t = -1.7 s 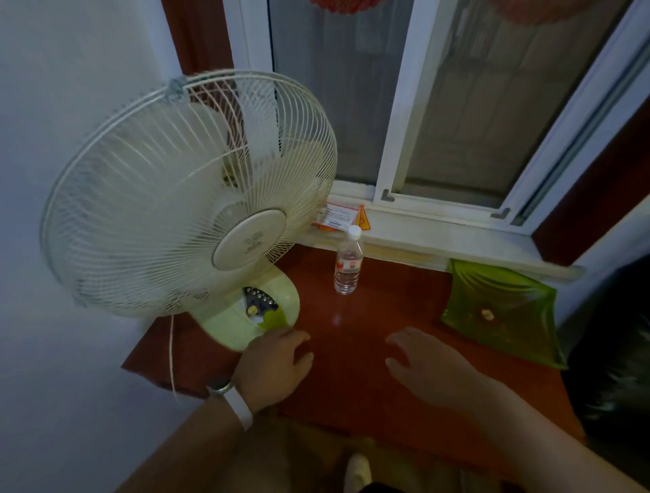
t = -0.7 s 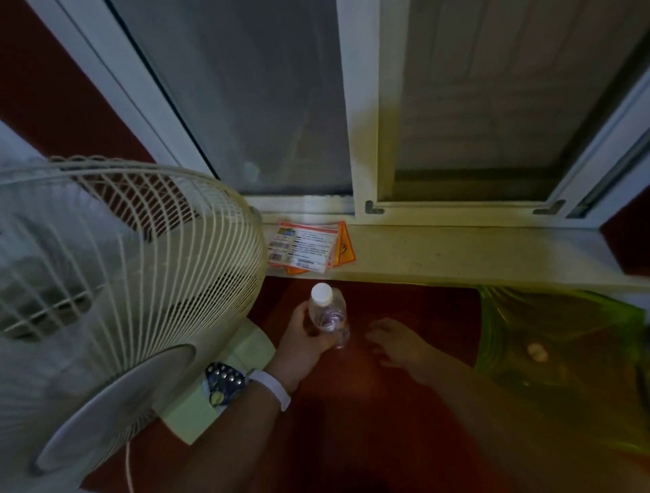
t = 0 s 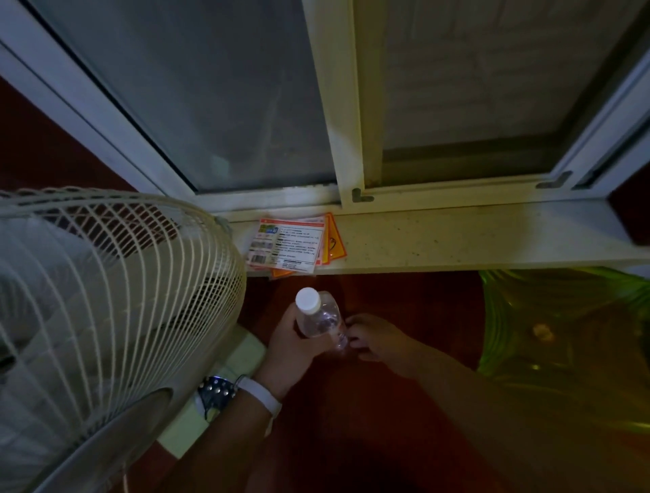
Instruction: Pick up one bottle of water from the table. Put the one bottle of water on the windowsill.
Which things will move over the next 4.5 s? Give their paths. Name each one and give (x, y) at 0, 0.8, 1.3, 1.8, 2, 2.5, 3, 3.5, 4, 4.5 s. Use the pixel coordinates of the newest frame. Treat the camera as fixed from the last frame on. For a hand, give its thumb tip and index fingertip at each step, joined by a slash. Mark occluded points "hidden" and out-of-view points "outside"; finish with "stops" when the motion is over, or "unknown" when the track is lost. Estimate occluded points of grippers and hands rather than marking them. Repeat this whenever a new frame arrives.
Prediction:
clear water bottle with white cap: (320, 319) (372, 406) outside hidden hidden hidden hidden hidden hidden hidden
left hand: (338, 340)/(321, 305) (392, 459)/(382, 375) outside unknown
right hand: (341, 330)/(339, 326) (400, 417)/(392, 401) outside outside unknown

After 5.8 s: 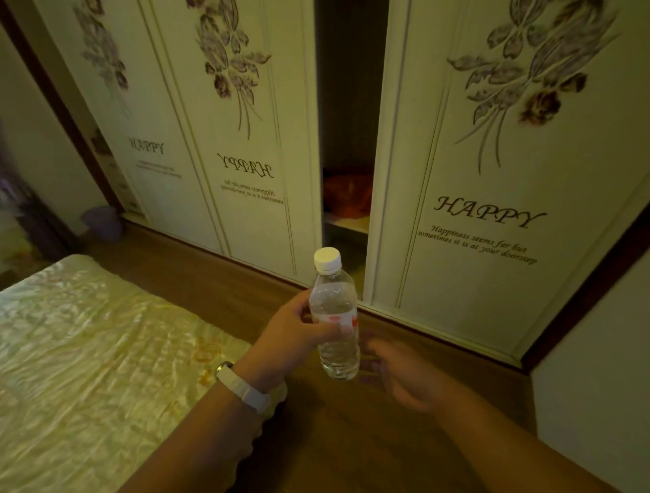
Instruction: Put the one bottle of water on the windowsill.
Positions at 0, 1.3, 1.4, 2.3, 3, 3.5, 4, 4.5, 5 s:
clear water bottle with white cap: (335, 316) (292, 184) (280, 178) (188, 148) (134, 131) (86, 130) (48, 125) (19, 119) outside
left hand: (350, 330)/(343, 299) (301, 184)/(284, 180) (288, 177)/(272, 174) (194, 148)/(180, 144) (141, 132)/(126, 127) (93, 129)/(79, 127) (55, 124)/(42, 123) (24, 117)/(11, 117) outside
right hand: (355, 346)/(344, 336) (305, 204)/(297, 205) (294, 199)/(287, 200) (202, 163)/(194, 166) (147, 143)/(142, 150) (104, 147)/(100, 151) (66, 139)/(63, 143) (34, 133)/(30, 135) outside

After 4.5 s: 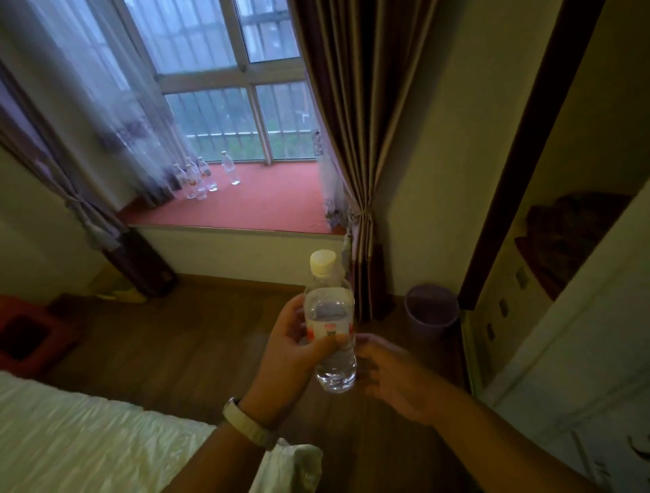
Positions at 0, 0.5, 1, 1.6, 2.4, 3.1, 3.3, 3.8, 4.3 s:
clear water bottle with white cap: (330, 324) (283, 232) (216, 181) (155, 169) (124, 153) (137, 149) (147, 152) (166, 164) (181, 180)
left hand: (341, 337)/(325, 297) (290, 237)/(277, 220) (222, 183)/(212, 173) (162, 171)/(150, 165) (130, 152)/(121, 151) (138, 152)/(137, 147) (149, 154)/(148, 150) (167, 167)/(166, 162) (183, 183)/(181, 178)
right hand: (354, 347)/(342, 341) (304, 255)/(298, 256) (238, 199)/(233, 203) (175, 188)/(171, 191) (145, 171)/(143, 174) (147, 160)/(150, 163) (160, 164)/(159, 165) (170, 169)/(173, 173) (187, 190)/(189, 189)

